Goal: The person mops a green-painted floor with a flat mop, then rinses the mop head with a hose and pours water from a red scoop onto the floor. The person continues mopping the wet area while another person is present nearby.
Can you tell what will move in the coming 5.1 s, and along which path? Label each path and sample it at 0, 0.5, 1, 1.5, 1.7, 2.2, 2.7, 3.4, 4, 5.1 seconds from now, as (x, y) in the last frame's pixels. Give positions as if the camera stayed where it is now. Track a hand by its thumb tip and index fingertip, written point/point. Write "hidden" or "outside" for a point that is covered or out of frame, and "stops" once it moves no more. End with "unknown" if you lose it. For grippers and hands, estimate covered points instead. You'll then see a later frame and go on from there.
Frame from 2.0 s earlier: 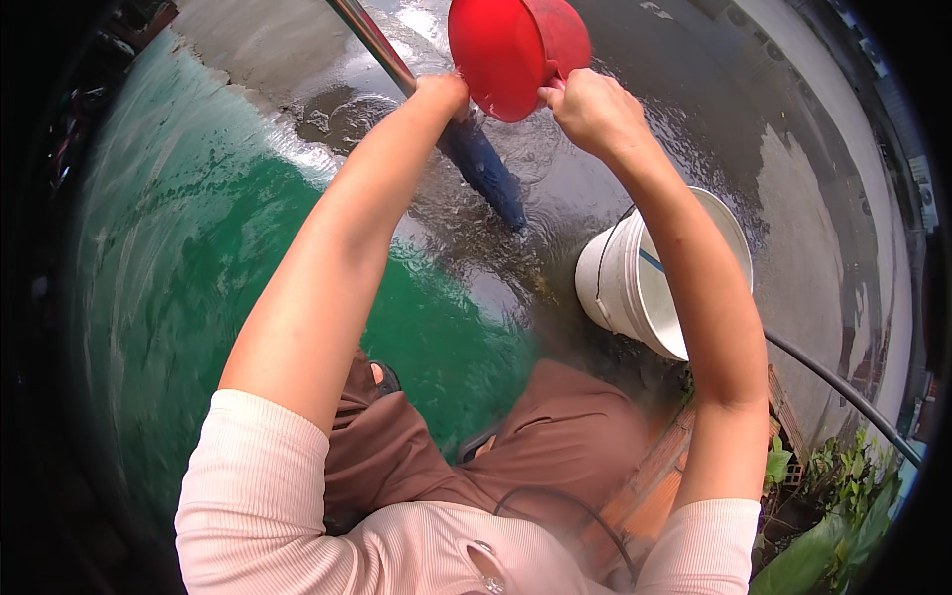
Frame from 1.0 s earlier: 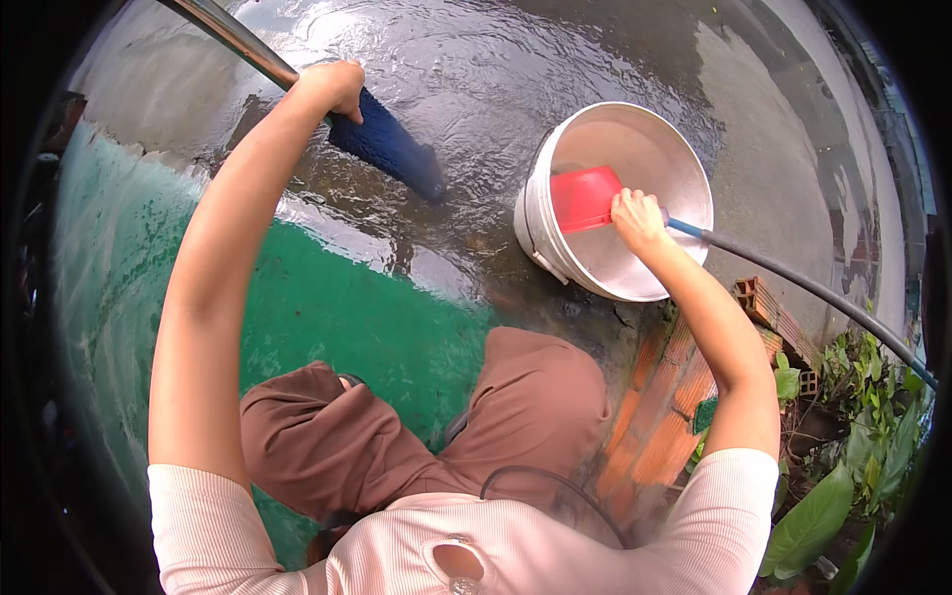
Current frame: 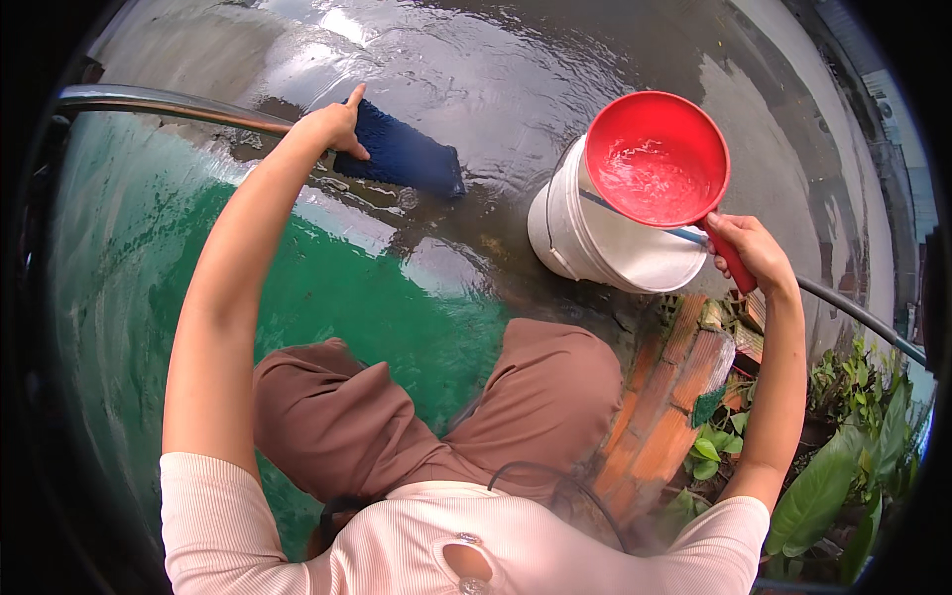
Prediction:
blue flat mop with metal handle: (396, 152) (396, 152) (359, 170) (359, 214) (348, 230) (346, 217) (363, 216) (380, 207) (403, 210) (442, 140)
red plastic water scoop: (657, 161) (457, 76) (406, 118) (403, 186) (438, 178) (471, 158) (544, 85) (582, 224) (601, 231) (480, 63)
left hand: (367, 156)/(365, 81) (359, 154)/(363, 110) (340, 187)/(321, 151) (330, 262)/(292, 217) (321, 276)/(284, 234) (310, 265)/(292, 262) (307, 280)/(283, 260) (334, 266)/(294, 246) (356, 266)/(311, 226) (409, 145)/(393, 112)
right hand: (709, 215)/(706, 238) (480, 117)/(499, 139) (403, 188)/(421, 164) (417, 234)/(431, 233) (444, 211)/(456, 218) (454, 208)/(465, 210) (546, 154)/(572, 144) (627, 249)/(630, 242) (636, 265)/(641, 269) (522, 90)/(545, 109)

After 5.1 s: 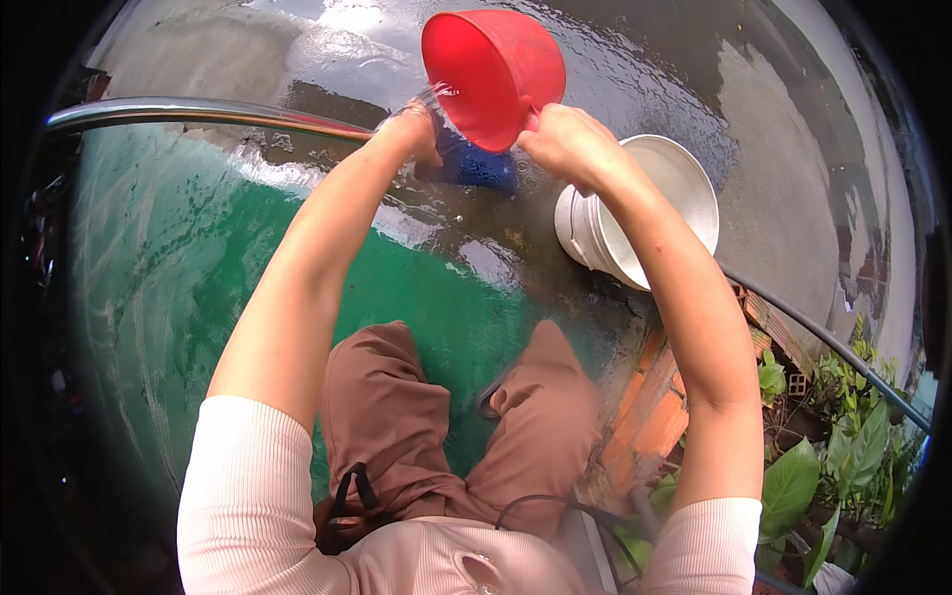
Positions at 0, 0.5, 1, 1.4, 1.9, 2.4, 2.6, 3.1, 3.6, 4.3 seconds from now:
blue flat mop with metal handle: (464, 158) (445, 126) (343, 95) (201, 159) (109, 270) (96, 321) (106, 299) hidden hidden hidden
red plastic water scoop: (494, 77) (454, 36) (697, 185) (627, 231) stops
left hand: (436, 165)/(418, 132) (417, 123)/(418, 85) (297, 112)/(291, 38) (161, 195)/(175, 86) (72, 263)/(71, 188) (72, 352)/(76, 325) (91, 357)/(88, 328) (38, 280)/(55, 253) unknown
right hand: (530, 140)/(551, 151) (516, 68)/(550, 65) (762, 224)/(769, 211) (593, 584)/(614, 560) outside outside outside outside outside outside

